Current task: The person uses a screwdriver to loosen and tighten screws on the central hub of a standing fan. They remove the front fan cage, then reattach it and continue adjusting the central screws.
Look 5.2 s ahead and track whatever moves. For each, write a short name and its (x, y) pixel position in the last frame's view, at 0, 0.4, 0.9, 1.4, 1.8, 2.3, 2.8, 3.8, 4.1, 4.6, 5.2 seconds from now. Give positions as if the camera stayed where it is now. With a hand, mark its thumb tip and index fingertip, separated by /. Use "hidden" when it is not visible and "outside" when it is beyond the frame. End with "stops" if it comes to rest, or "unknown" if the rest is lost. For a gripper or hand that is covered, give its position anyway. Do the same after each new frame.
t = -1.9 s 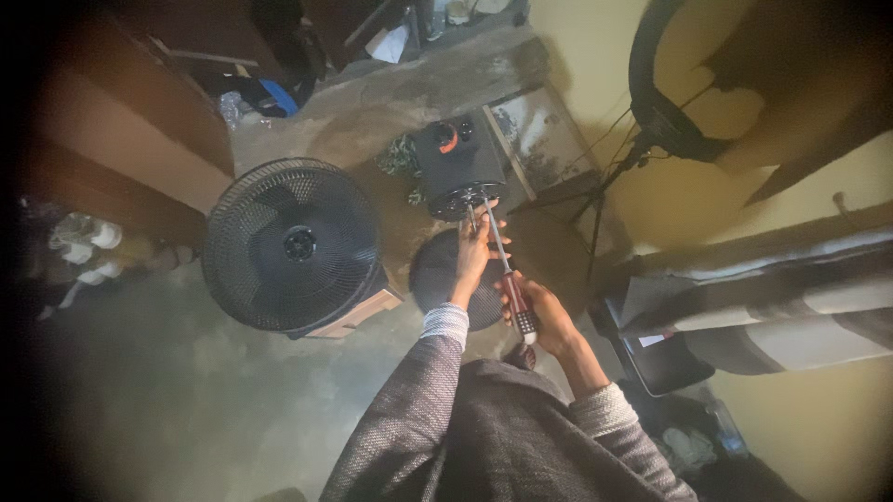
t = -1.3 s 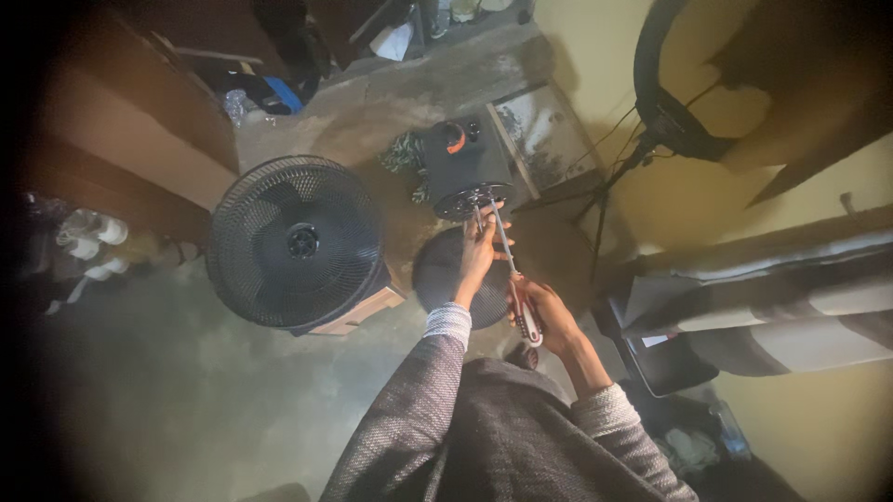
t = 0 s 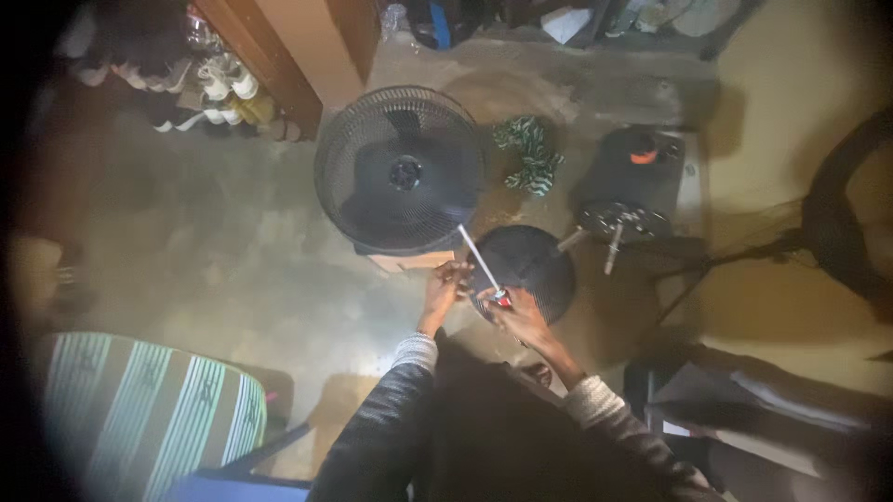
screwdriver with flag-pattern handle: (488, 276) (457, 260) (460, 257) (469, 249) (483, 234) (485, 218) (517, 160) (639, 217) (678, 301) (771, 375) (799, 397)
black fan cage with centre hole: (403, 173) (403, 173) (408, 161) (403, 149) (405, 151) (394, 138) (387, 90) (418, 179) (452, 206) (594, 282) (589, 239)
left hand: (463, 271)/(469, 272) (427, 280)/(420, 255) (415, 263)/(416, 266) (390, 243)/(378, 244) (383, 240)/(387, 242) (380, 237)/(379, 232) (379, 214)/(386, 219) (316, 165)/(336, 163) (320, 160)/(335, 164) (431, 219)/(434, 216) (429, 200)/(427, 191)
right hand: (487, 304)/(483, 299) (460, 277)/(471, 279) (447, 258)/(453, 251) (459, 241)/(472, 248) (473, 236)/(482, 230) (470, 219)/(484, 208) (490, 178)/(514, 154) (601, 238)/(634, 207) (642, 321)/(662, 281) (728, 376)/(743, 357) (762, 360)/(768, 354)

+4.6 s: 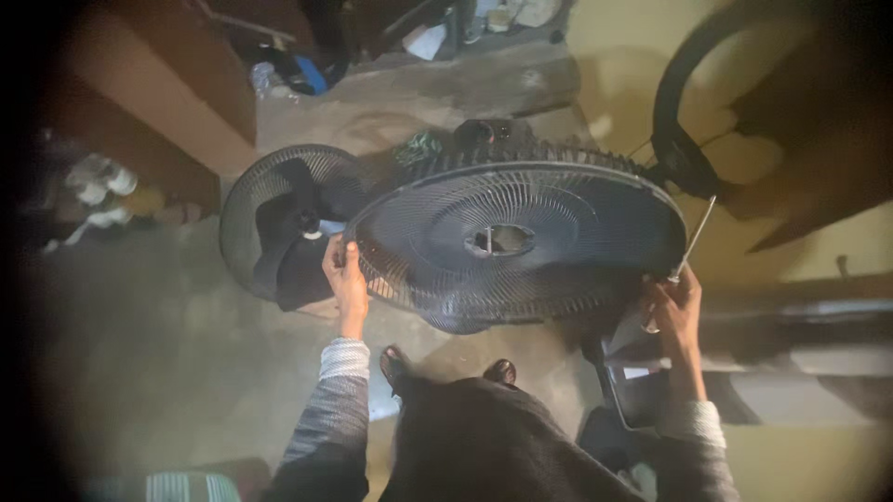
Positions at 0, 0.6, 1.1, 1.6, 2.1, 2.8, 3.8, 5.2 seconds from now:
screwdriver with flag-pattern handle: (681, 266) (700, 273) (554, 224) (552, 218) (545, 220) (539, 224) (520, 272) (513, 269)
black fan cage with centre hole: (502, 240) (499, 209) (526, 206) (523, 201) (522, 197) (517, 201) (504, 195) (507, 200)
left hand: (353, 240)/(358, 238) (349, 226)/(346, 220) (378, 202)/(381, 199) (383, 199)/(371, 189) (394, 230)/(360, 248) (494, 197)/(516, 194) (479, 176)/(493, 180) (480, 184)/(502, 192)
right hand: (651, 282)/(656, 261) (663, 255)/(667, 249) (541, 207)/(532, 210) (538, 206)/(534, 206) (536, 209)/(525, 203) (529, 218)/(515, 208) (513, 284)/(516, 251) (508, 279)/(512, 250)

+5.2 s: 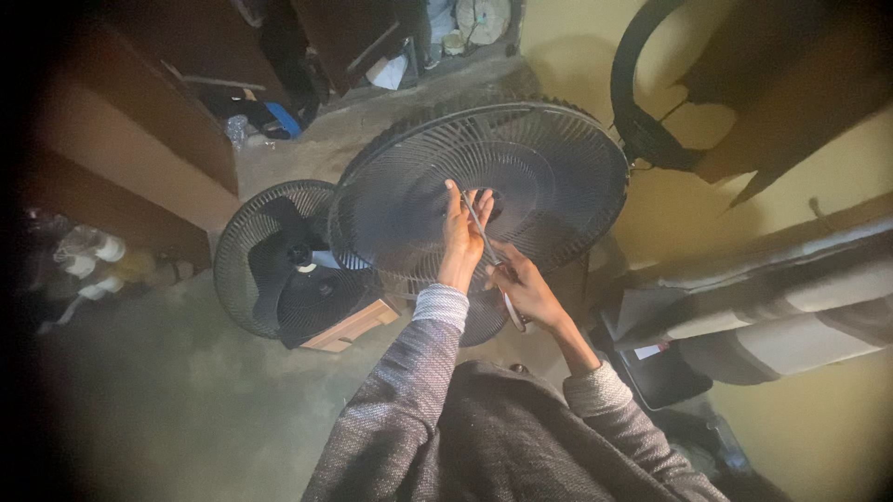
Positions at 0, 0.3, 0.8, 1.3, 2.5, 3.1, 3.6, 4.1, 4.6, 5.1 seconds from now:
right hand: (492, 271)/(491, 244) (492, 269)/(488, 252) (493, 272)/(493, 253) (489, 270)/(487, 252) (488, 274)/(491, 254) (488, 274)/(491, 252) (487, 272)/(489, 250) (490, 272)/(490, 253) (492, 281)/(498, 279) (503, 268)/(494, 263)

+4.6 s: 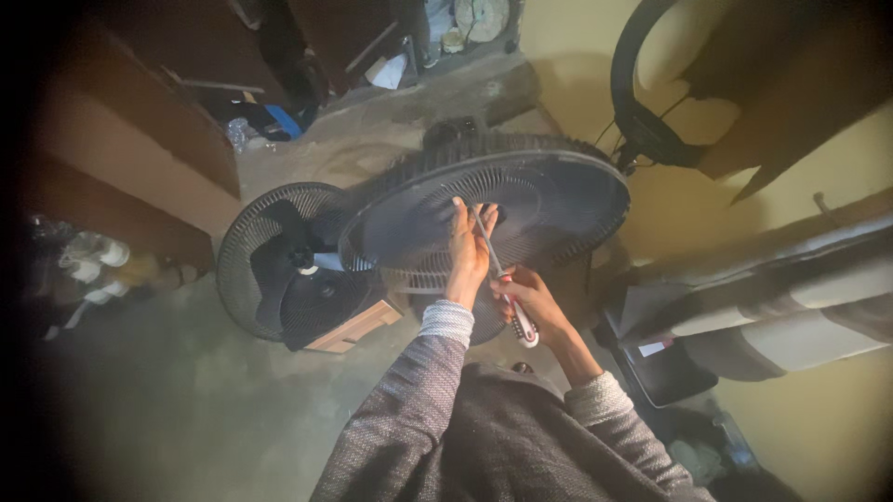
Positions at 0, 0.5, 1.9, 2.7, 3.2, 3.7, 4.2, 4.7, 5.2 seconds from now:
screwdriver with flag-pattern handle: (502, 279) (503, 267) (500, 258) stops
left hand: (455, 203)/(471, 203) (458, 191)/(475, 192) (479, 219)/(486, 212) (478, 218)/(490, 215) (488, 222)/(497, 219) stops
right hand: (496, 282)/(502, 279) (506, 269)/(497, 263) (504, 262)/(493, 255) (504, 259)/(505, 262) (499, 269)/(496, 270) (504, 267)/(499, 270) (505, 272)/(495, 274) (505, 270)/(490, 273) (505, 270)/(486, 275)

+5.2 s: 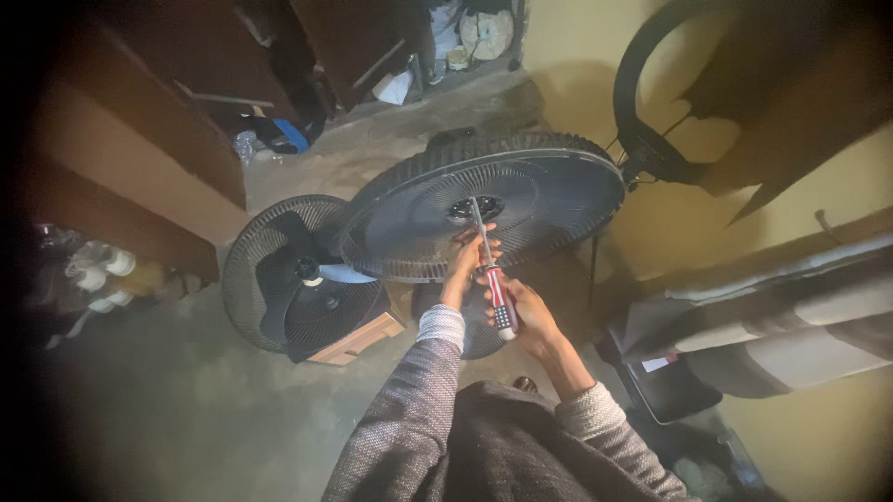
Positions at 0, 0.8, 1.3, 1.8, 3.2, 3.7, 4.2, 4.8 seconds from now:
left hand: (482, 234)/(493, 227) (482, 231)/(490, 225) (487, 228)/(486, 232) (483, 231)/(477, 235) (486, 234)/(474, 217) (485, 236)/(474, 220) (486, 234)/(487, 228) (481, 233)/(480, 214)

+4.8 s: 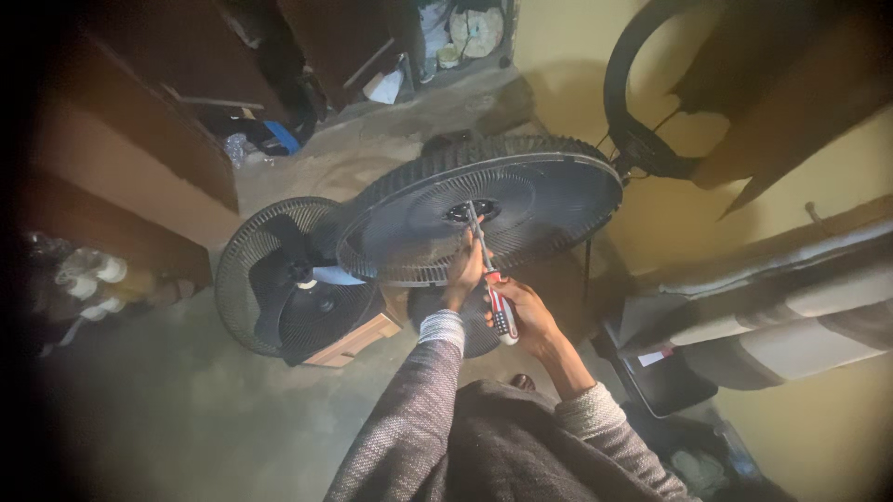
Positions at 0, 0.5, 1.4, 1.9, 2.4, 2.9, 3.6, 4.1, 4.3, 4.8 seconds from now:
left hand: (478, 233)/(477, 215) (474, 231)/(483, 215) (469, 238)/(471, 218) (471, 240)/(456, 224) (496, 248)/(469, 224) (471, 236)/(451, 225) (473, 238)/(462, 234) (477, 267)/(468, 222) (476, 238)/(455, 227) (487, 251)/(472, 236)

